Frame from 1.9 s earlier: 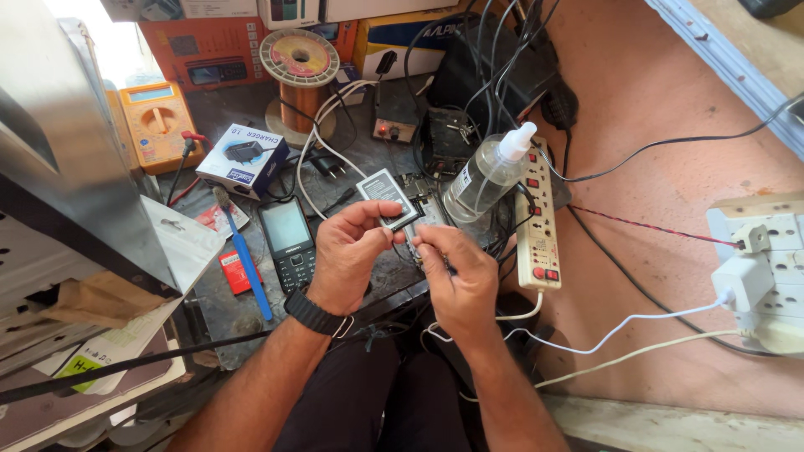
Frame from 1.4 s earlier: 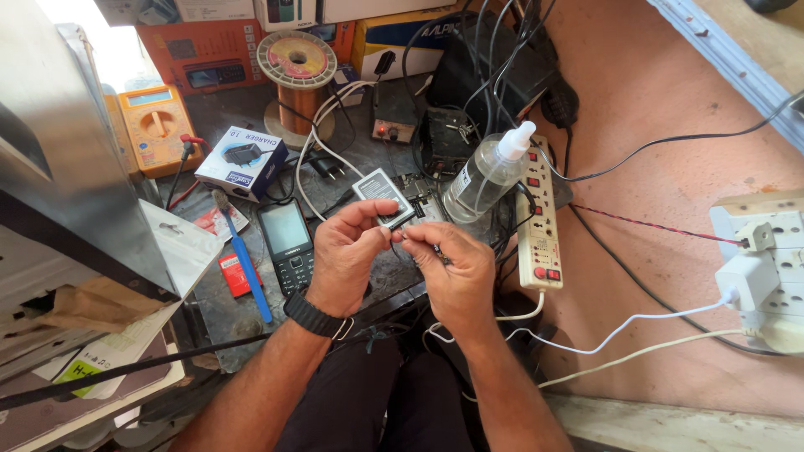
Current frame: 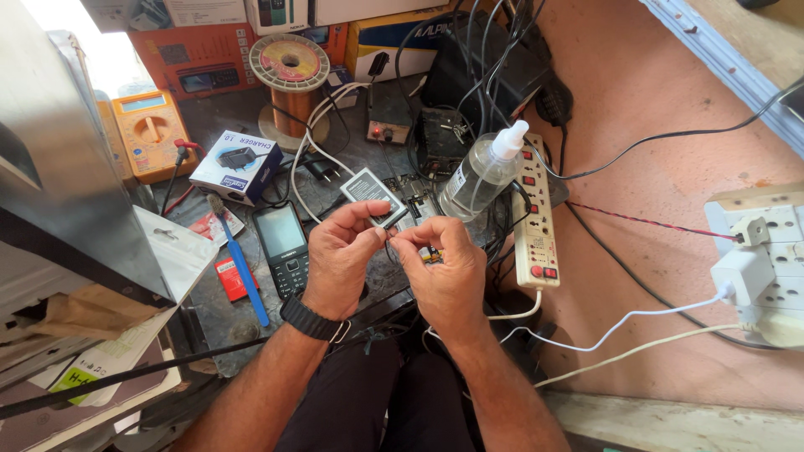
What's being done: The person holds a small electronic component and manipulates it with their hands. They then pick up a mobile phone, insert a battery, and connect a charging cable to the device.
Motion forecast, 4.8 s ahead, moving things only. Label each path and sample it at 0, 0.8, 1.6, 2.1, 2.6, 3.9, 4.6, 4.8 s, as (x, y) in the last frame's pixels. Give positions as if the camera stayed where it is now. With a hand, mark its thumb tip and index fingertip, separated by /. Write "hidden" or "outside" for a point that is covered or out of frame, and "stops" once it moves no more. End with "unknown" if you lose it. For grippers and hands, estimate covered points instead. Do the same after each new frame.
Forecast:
gray phone battery: (372, 196) (341, 182) (308, 190) (304, 187) (294, 161) (289, 163) (284, 157) (281, 159)
thin black wire leads: (391, 242) (361, 233) (325, 242) (320, 241) (308, 210) (303, 213) (298, 207) (293, 209)
left hand: (381, 223)/(384, 199) (373, 230)/(376, 207) (324, 229)/(330, 204) (318, 225)/(324, 200) (308, 200)/(312, 174) (305, 204)/(309, 178) (301, 198)/(305, 174) (298, 201)/(302, 177)
right hand: (393, 231)/(417, 226) (372, 233)/(392, 232) (328, 235)/(344, 241) (319, 231)/(337, 237) (310, 202)/(327, 202) (305, 207)/(326, 207) (303, 198)/(321, 196) (294, 200)/(309, 201)

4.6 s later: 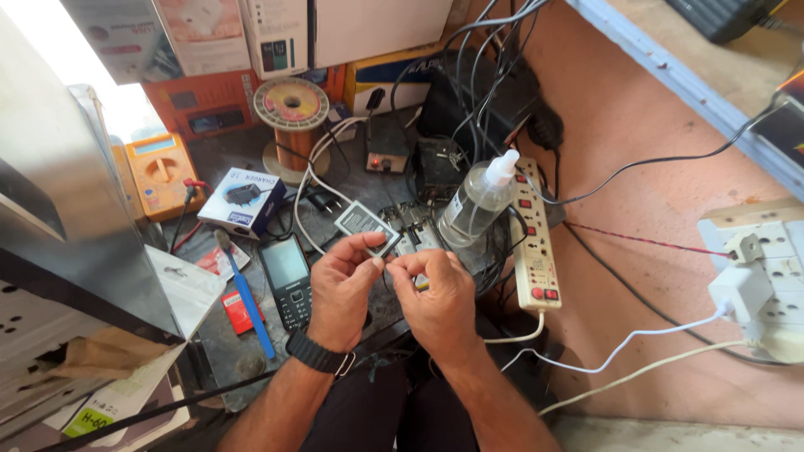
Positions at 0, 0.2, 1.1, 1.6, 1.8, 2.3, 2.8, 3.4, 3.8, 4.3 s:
gray phone battery: (366, 226) (364, 227) (344, 232) (336, 233) (335, 234) (342, 232) stops
thin black wire leads: (384, 270) (382, 273) (364, 278) (358, 276) (360, 272) stops
left hand: (381, 260)/(383, 239) (379, 263)/(381, 241) (358, 267)/(359, 245) (353, 265)/(354, 243) (353, 268)/(354, 246) (361, 265)/(364, 244) (359, 262)/(361, 242) (361, 264)/(362, 243) stops
right hand: (392, 265)/(411, 265) (387, 268)/(406, 271) (364, 286)/(381, 277) (358, 287)/(364, 276) (363, 281)/(367, 271) (367, 273)/(371, 266) stops

